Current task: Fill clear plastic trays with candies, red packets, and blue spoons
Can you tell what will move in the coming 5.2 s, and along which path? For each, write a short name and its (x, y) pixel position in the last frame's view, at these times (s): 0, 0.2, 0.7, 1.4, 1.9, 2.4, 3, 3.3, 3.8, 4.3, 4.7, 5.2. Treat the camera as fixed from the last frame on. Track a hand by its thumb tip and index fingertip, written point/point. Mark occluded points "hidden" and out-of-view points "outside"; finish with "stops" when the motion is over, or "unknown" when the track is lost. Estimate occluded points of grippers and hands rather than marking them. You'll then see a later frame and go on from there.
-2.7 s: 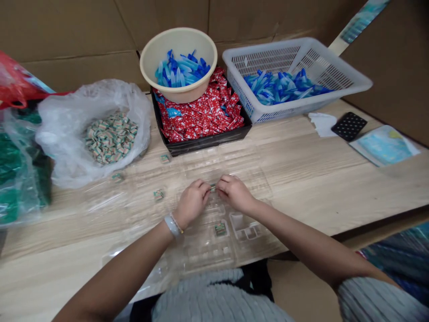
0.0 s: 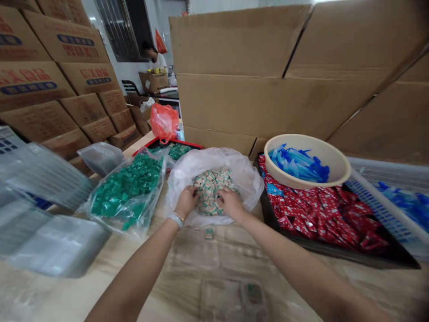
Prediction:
left hand: (198, 195)/(200, 191) (199, 194)/(202, 190) (208, 198)/(210, 193) (210, 198)/(212, 191) (210, 197)/(213, 195) (211, 196)/(214, 196) (213, 200)/(216, 200) (211, 199)/(215, 198) (194, 188)/(197, 186) (198, 187)/(199, 187) (197, 191)/(200, 187) (213, 197)/(211, 194)
right hand: (219, 199)/(216, 197) (210, 196)/(207, 193) (215, 197)/(212, 195) (213, 197)/(209, 193) (213, 200)/(210, 197) (216, 201)/(214, 198) (218, 201)/(216, 198) (217, 202)/(213, 199) (220, 203)/(218, 204) (222, 211)/(218, 211) (223, 212)/(219, 211) (213, 199)/(214, 199)

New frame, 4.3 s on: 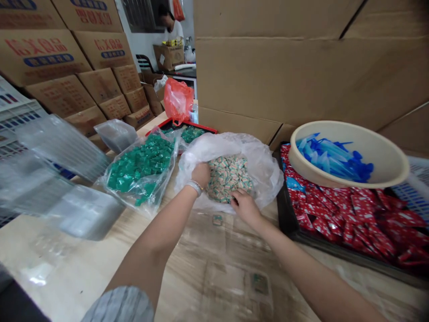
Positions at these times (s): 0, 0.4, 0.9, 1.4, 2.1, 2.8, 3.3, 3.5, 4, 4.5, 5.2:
small green-and-white wrapped candy: hidden hidden hidden hidden hidden hidden hidden (232, 195) (227, 195) (242, 193) outside
left hand: (209, 172)/(210, 173) (208, 176)/(212, 173) (226, 184)/(223, 181) (223, 184)/(224, 183) (224, 187)/(226, 186) (210, 175)/(215, 174) (224, 188)/(228, 186) (225, 191)/(231, 188) (226, 192)/(233, 191) (233, 182)/(229, 182) (374, 285)/(373, 278)
right hand: (233, 199)/(229, 198) (234, 200)/(230, 199) (226, 187)/(227, 186) (232, 194)/(227, 193) (230, 194)/(229, 193) (231, 194)/(230, 193) (236, 194)/(233, 193) (235, 197)/(232, 196) (232, 198)/(229, 197) (254, 198)/(252, 196) outside

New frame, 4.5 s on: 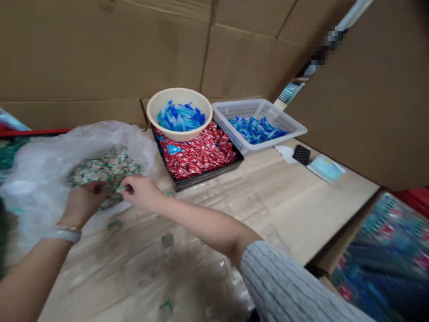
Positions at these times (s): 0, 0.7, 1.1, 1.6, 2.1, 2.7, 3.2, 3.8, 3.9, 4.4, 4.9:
small green-and-white wrapped candy: (102, 189) hidden hidden hidden (211, 186) stops
small green-and-white wrapped candy: (121, 190) (262, 181) (243, 168) (240, 172) stops
left hand: (104, 186)/(104, 188) (217, 186)/(218, 182) (220, 189)/(219, 184) (221, 195)/(219, 187) (246, 182)/(245, 178) (149, 175)/(144, 170) (118, 176)/(118, 174) (119, 170)/(116, 171) (122, 170)/(117, 171) (123, 174)/(119, 171) (124, 178)/(110, 170)
right hand: (121, 190)/(119, 189) (272, 184)/(271, 183) (251, 170)/(247, 169) (249, 170)/(244, 170) (247, 169)/(244, 170) (229, 173)/(227, 178) (126, 167)/(127, 171) (252, 170)/(249, 171) (248, 170)/(245, 172) (242, 171)/(240, 173) (215, 186)/(210, 185)

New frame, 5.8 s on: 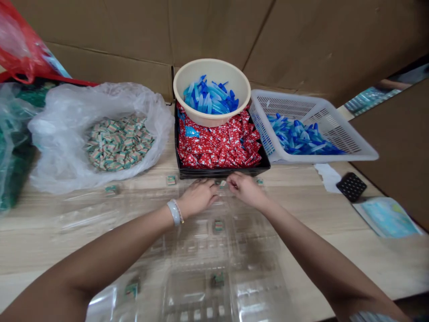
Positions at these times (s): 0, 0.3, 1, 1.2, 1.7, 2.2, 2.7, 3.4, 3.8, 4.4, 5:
small green-and-white wrapped candy: (220, 183) (219, 184) hidden hidden hidden (211, 185) stops
left hand: (219, 198)/(220, 189) (219, 199)/(220, 191) (136, 168)/(142, 164) (121, 147)/(123, 145) (129, 145)/(129, 142) (126, 152)/(134, 150) (125, 158)/(135, 151) (125, 157)/(134, 156) (126, 158)/(131, 146) (123, 159)/(129, 149) (119, 160)/(129, 159)
right hand: (231, 185)/(229, 187) (225, 186)/(223, 185) (192, 177)/(196, 182) (138, 145)/(132, 143) (140, 147)/(140, 150) (141, 147)/(141, 146) (139, 156)/(133, 155) (137, 159)/(132, 154) (134, 157)/(131, 157) (135, 157)/(131, 158) (144, 155)/(140, 154)

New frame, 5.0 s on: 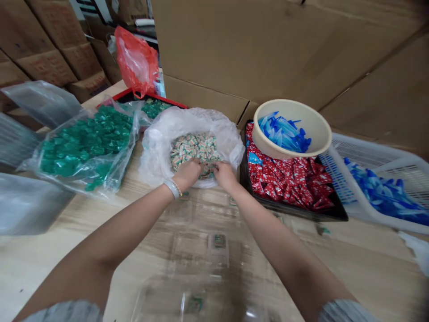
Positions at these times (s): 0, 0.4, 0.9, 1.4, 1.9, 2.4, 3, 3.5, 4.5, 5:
left hand: (199, 170)/(204, 170) (198, 163)/(202, 162) (204, 163)/(208, 164) (193, 169)/(197, 166) (191, 174)/(196, 172) (191, 175)/(196, 172) (192, 182)/(197, 181) (192, 173)/(195, 170) stops
right hand: (214, 168)/(210, 167) (210, 165)/(210, 166) (207, 163)/(206, 166) (206, 164)/(202, 164) (210, 169)/(206, 170) (204, 176)/(199, 175) (206, 177)/(204, 177) (202, 182)/(199, 181) stops

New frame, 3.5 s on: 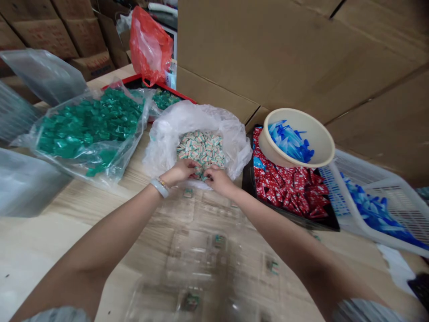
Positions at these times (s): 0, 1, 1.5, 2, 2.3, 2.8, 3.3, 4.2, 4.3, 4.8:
small green-and-white wrapped candy: hidden hidden hidden hidden (197, 160) (197, 161) (204, 159) (348, 293) stops
small green-and-white wrapped candy: hidden hidden hidden hidden (205, 158) (205, 162) (215, 159) outside outside outside
left hand: (199, 170)/(202, 167) (201, 172)/(202, 168) (202, 173)/(203, 168) (200, 167)/(201, 164) (195, 164)/(199, 160) (196, 165)/(202, 164) (209, 161)/(203, 161) (347, 300)/(348, 296) (348, 300)/(350, 299) (349, 297)/(348, 291)
right hand: (208, 180)/(205, 180) (207, 179)/(203, 177) (207, 179)/(205, 178) (215, 167)/(212, 169) (207, 159)/(206, 160) (209, 166)/(204, 162) (214, 164)/(212, 159) outside outside outside

